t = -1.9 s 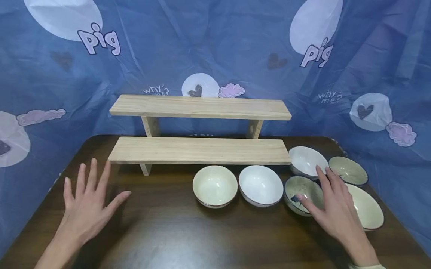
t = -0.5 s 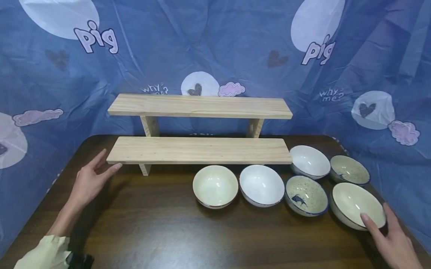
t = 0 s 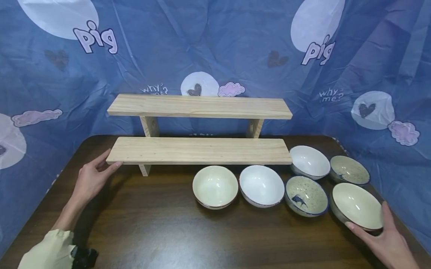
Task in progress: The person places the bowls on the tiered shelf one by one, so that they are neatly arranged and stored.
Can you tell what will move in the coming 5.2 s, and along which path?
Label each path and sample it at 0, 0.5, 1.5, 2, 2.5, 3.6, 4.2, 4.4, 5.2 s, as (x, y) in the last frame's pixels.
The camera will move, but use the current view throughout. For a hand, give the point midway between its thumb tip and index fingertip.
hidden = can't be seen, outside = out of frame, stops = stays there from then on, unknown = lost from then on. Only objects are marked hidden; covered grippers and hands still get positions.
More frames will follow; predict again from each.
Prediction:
cream bowl with dark rim: (358, 206) (357, 207) (363, 207) (360, 196) (343, 182) (284, 155) (264, 142) (259, 139) (229, 126)
right hand: (359, 210) (360, 210) (368, 210) (364, 199) (346, 185) (288, 157) (269, 144) (263, 141) (236, 128)

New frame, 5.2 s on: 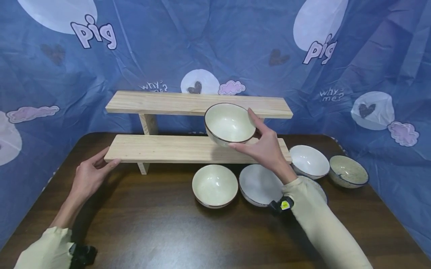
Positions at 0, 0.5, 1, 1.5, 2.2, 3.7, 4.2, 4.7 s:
cream bowl with dark rim: (230, 125) (217, 114) (204, 104) (197, 94) (187, 90) stops
right hand: (237, 127) (225, 117) (213, 106) (204, 96) (196, 92) (215, 104) (236, 121) (259, 135)

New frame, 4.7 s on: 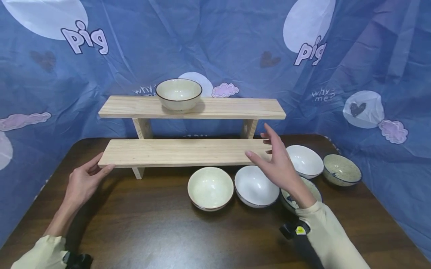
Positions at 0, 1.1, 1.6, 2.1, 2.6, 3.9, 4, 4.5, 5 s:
speckled blue-rimmed fish bowl: (299, 196) (299, 196) (299, 196) (299, 196) (300, 196) (302, 185) (301, 182) (294, 167) (281, 151)
right hand: (252, 137) (307, 171) (312, 183) (304, 192) (301, 193) (303, 183) (303, 180) (296, 166) (283, 150)

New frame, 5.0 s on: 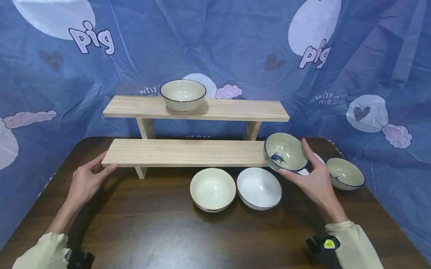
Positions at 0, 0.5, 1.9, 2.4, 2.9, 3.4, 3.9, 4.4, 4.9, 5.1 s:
speckled blue-rimmed fish bowl: (286, 153) (273, 137) (243, 106) (234, 99) (228, 98) stops
right hand: (286, 153) (274, 138) (245, 107) (237, 100) (230, 97) (234, 101) (248, 120) (262, 143) (268, 162) (271, 168)

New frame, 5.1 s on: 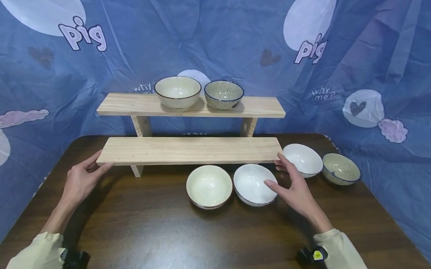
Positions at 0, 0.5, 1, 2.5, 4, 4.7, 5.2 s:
white bowl with thin dark rim: (255, 185) (255, 185) (255, 185) (255, 184) (259, 181) (264, 166) (270, 145)
right hand: (267, 165) (267, 174) (263, 180) (258, 183) (262, 180) (266, 167) (272, 147)

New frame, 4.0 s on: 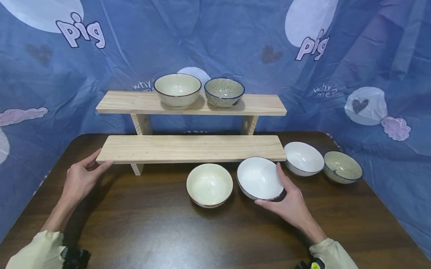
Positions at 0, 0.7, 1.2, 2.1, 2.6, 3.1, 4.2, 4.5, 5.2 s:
white bowl with thin dark rim: (260, 179) (265, 165) (270, 143) (275, 115) (274, 105) (271, 97) stops
right hand: (262, 178) (267, 166) (273, 145) (278, 117) (277, 107) (273, 99) (274, 94) (276, 97) (270, 126)

